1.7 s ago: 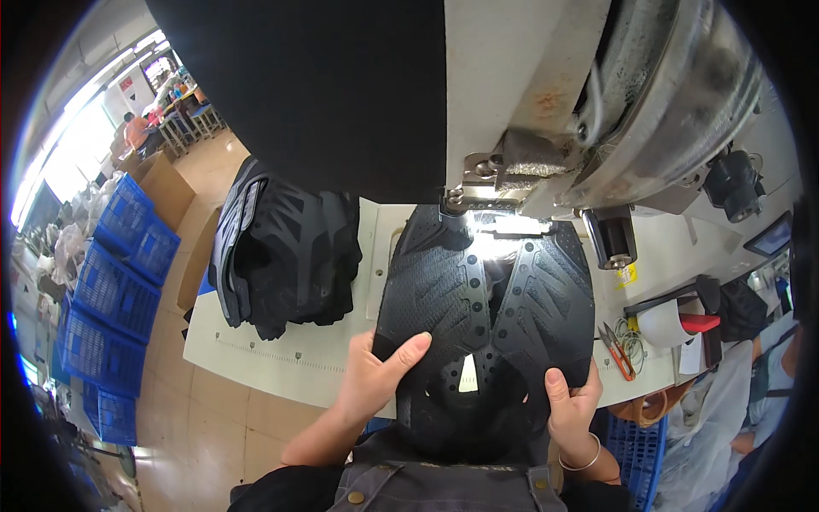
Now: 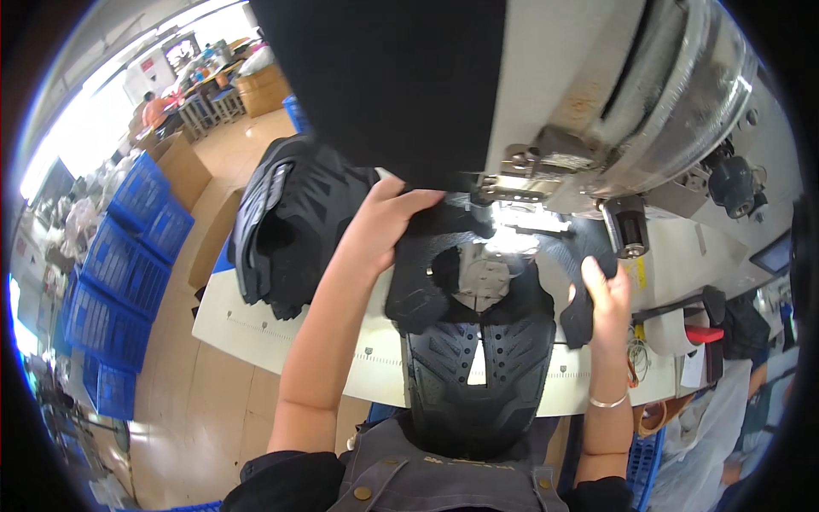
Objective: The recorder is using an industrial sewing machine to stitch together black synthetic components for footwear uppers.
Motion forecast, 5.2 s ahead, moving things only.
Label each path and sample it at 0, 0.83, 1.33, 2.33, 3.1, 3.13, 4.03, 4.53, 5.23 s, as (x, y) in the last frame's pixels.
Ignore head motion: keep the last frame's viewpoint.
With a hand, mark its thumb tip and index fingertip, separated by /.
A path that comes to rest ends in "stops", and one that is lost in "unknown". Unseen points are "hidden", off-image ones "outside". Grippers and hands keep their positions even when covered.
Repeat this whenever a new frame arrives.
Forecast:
black shoe upper: (473, 230) (314, 202) (314, 181) (332, 218) stops
black shoe upper: (479, 369) (479, 369) (479, 369) (502, 315) (514, 306) (516, 306) (530, 267) (529, 262) (513, 275)
left hand: (430, 185)/(433, 177) (257, 164)/(264, 164) (266, 160)/(271, 151) (444, 288)/(463, 275) (464, 286)/(473, 266) (469, 297)/(472, 271) (477, 237)/(477, 220) (455, 261)/(468, 248) (499, 299)/(507, 306)
right hand: (591, 256)/(581, 251) (544, 352)/(564, 317) (541, 356)/(560, 343) (593, 298)/(589, 273) (571, 325)/(582, 287) (570, 326)/(581, 289) (577, 263)/(579, 240) (556, 286)/(552, 290) (531, 373)/(518, 380)

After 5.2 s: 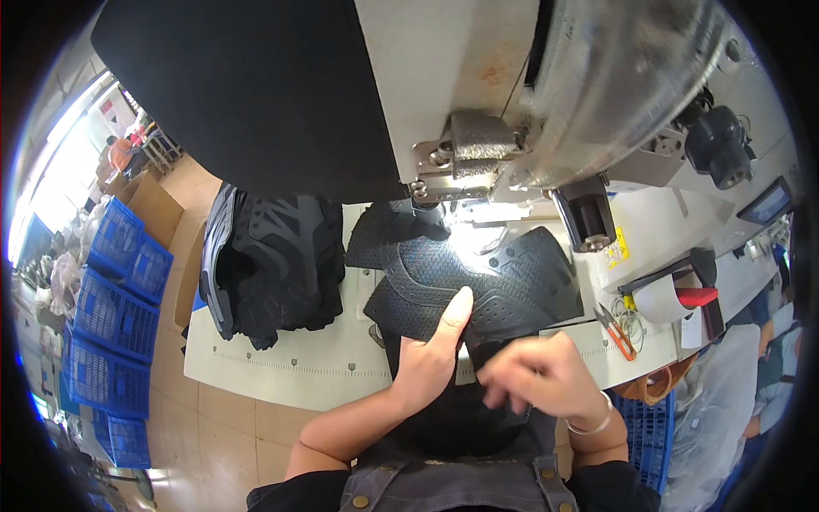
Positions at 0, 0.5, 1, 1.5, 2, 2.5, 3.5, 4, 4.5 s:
black shoe upper: (467, 275) (471, 283) (474, 273) (476, 269) (476, 278) (449, 294) (473, 263) (461, 235) (359, 225)
left hand: (464, 299)/(475, 303) (444, 290)/(448, 289) (446, 281)/(449, 283) (438, 257)/(441, 255) (458, 296)/(464, 328) (433, 317)/(445, 312) (405, 278)/(409, 274) (403, 221)/(410, 223) (348, 164)/(349, 160)
right hand: (510, 370)/(499, 379) (553, 260)/(546, 246) (554, 238)/(542, 229) (553, 237)/(541, 228) (546, 272)/(533, 254) (569, 272)/(595, 233) (576, 278)/(573, 259) (566, 242)/(563, 224) (548, 173)/(542, 174)

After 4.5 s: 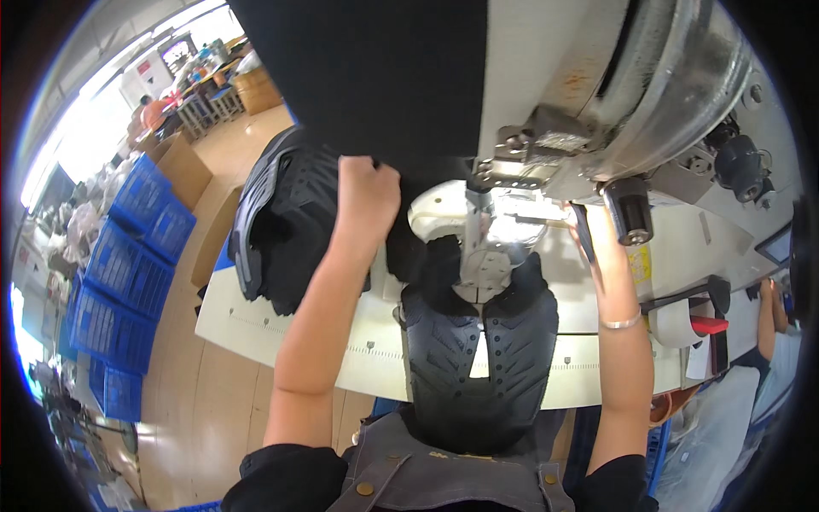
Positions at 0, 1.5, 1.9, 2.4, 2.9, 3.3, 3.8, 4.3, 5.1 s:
black shoe upper: (409, 205) (332, 208) stops
black shoe upper: (480, 355) (480, 355) (494, 349) (498, 317) (511, 308) (508, 295) (518, 265) (521, 254) (517, 261)
left hand: (406, 147)/(406, 143) (450, 368)/(432, 320) (433, 385)/(410, 375) (452, 293)/(480, 278) (466, 267)/(491, 252) (474, 304)/(462, 266) (478, 251)/(472, 218) (467, 227)/(470, 206) (509, 322)/(514, 319)
right hand: (587, 186)/(582, 186) (546, 357)/(560, 360) (551, 360)/(550, 345) (590, 292)/(583, 267) (592, 282)/(582, 257) (572, 320)/(577, 294) (576, 271)/(574, 252) (564, 261)/(560, 248) (518, 322)/(509, 326)

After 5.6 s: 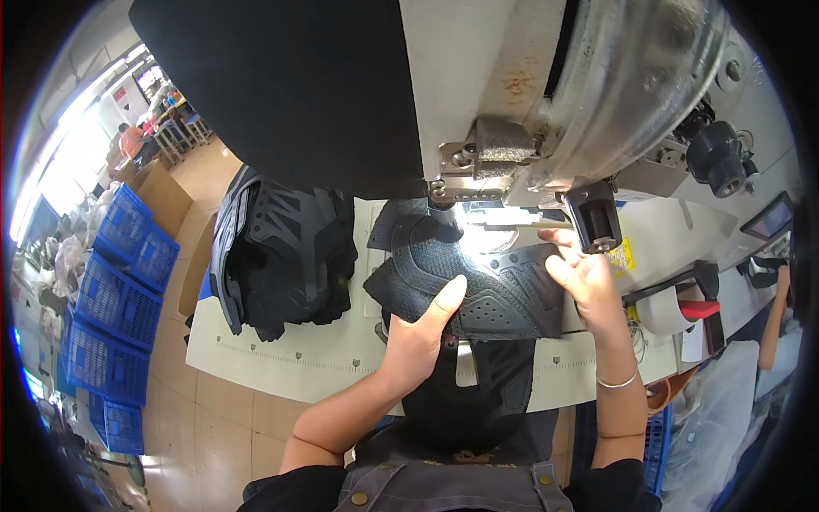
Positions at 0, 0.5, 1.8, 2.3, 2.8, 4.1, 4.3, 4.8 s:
black shoe upper: (467, 275) (476, 275) (465, 295) (470, 297) (478, 267) (277, 226) (287, 239) (287, 239)
left hand: (455, 284)/(461, 276) (449, 268)/(450, 262) (492, 345)/(495, 340) (421, 326)/(426, 317) (415, 274)/(414, 261) (214, 251)/(204, 238) (212, 256)/(181, 240) (435, 365)/(403, 294)
right hand: (555, 258)/(550, 239) (564, 244)/(559, 224) (535, 322)/(535, 294) (543, 341)/(546, 309) (569, 294)/(566, 265) (527, 313)/(537, 281) (525, 317)/(535, 288) (528, 312)/(534, 294)

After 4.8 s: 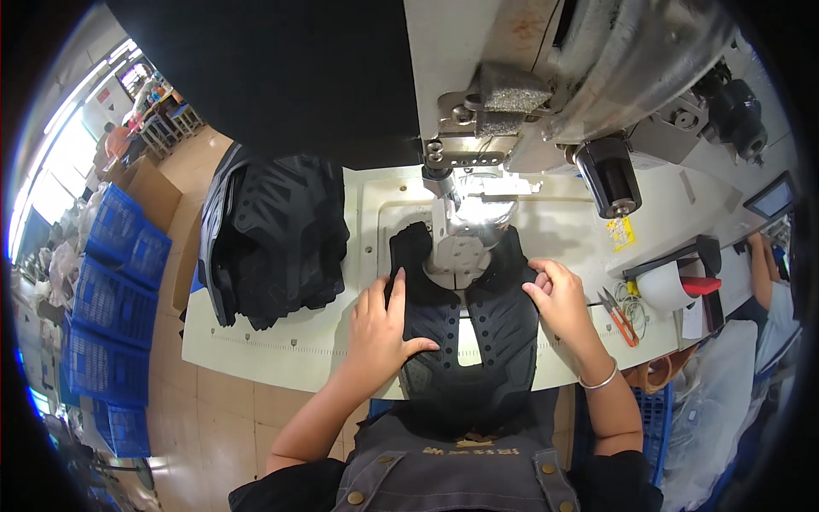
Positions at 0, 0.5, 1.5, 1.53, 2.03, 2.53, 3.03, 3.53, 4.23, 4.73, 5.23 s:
black shoe upper: (468, 343) (468, 343) (471, 304) (471, 299) (483, 290) (480, 270) (487, 241) (482, 242) (457, 251) (476, 248) (477, 248)
left hand: (435, 346)/(399, 273) (434, 346)/(398, 270) (418, 283)/(446, 268) (421, 275)/(449, 261) (433, 269)/(451, 251) (442, 276)/(427, 239) (433, 209)/(427, 186) (419, 272)/(425, 250) (460, 269)/(461, 262) (455, 254)/(452, 245) (438, 231)/(444, 236)
right hand: (529, 288)/(534, 269) (527, 288)/(534, 269) (550, 280)/(530, 256) (552, 272)/(530, 250) (559, 271)/(540, 250) (549, 287)/(543, 271) (543, 234)/(535, 220) (505, 285)/(504, 283) (560, 243)/(556, 214) (568, 215)/(563, 185) (566, 232)/(563, 207)

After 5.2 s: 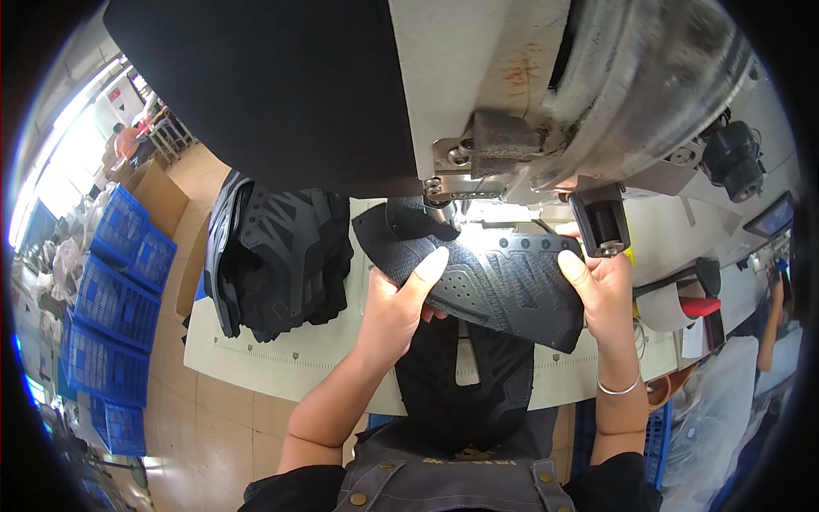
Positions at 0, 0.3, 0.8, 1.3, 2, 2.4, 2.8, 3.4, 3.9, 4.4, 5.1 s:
black shoe upper: (476, 271) (474, 288) (461, 295) (475, 283) (471, 245) (321, 230) (266, 225) (280, 239) stops
black shoe upper: (467, 376) (467, 376) (467, 376) (467, 376) (467, 376) (467, 376) (467, 376) (467, 376) (484, 347) (465, 365) (473, 321)
left hand: (437, 256)/(443, 260) (465, 308)/(475, 319) (419, 323)/(429, 316) (402, 316)/(406, 309) (402, 245)/(403, 238) (328, 174)/(328, 155) (210, 270)/(207, 262) (429, 355)/(401, 298) (408, 349)/(380, 332) (423, 332)/(448, 316) (423, 289)/(449, 278)
right hand: (564, 257)/(562, 231) (555, 294)/(555, 267) (547, 313)/(564, 266) (565, 341)/(562, 312) (568, 278)/(560, 257) (548, 176)/(543, 166) (530, 260)/(531, 246) (536, 296)/(540, 294) (538, 343)/(527, 327) (567, 306)/(554, 282) (559, 288)/(548, 261)

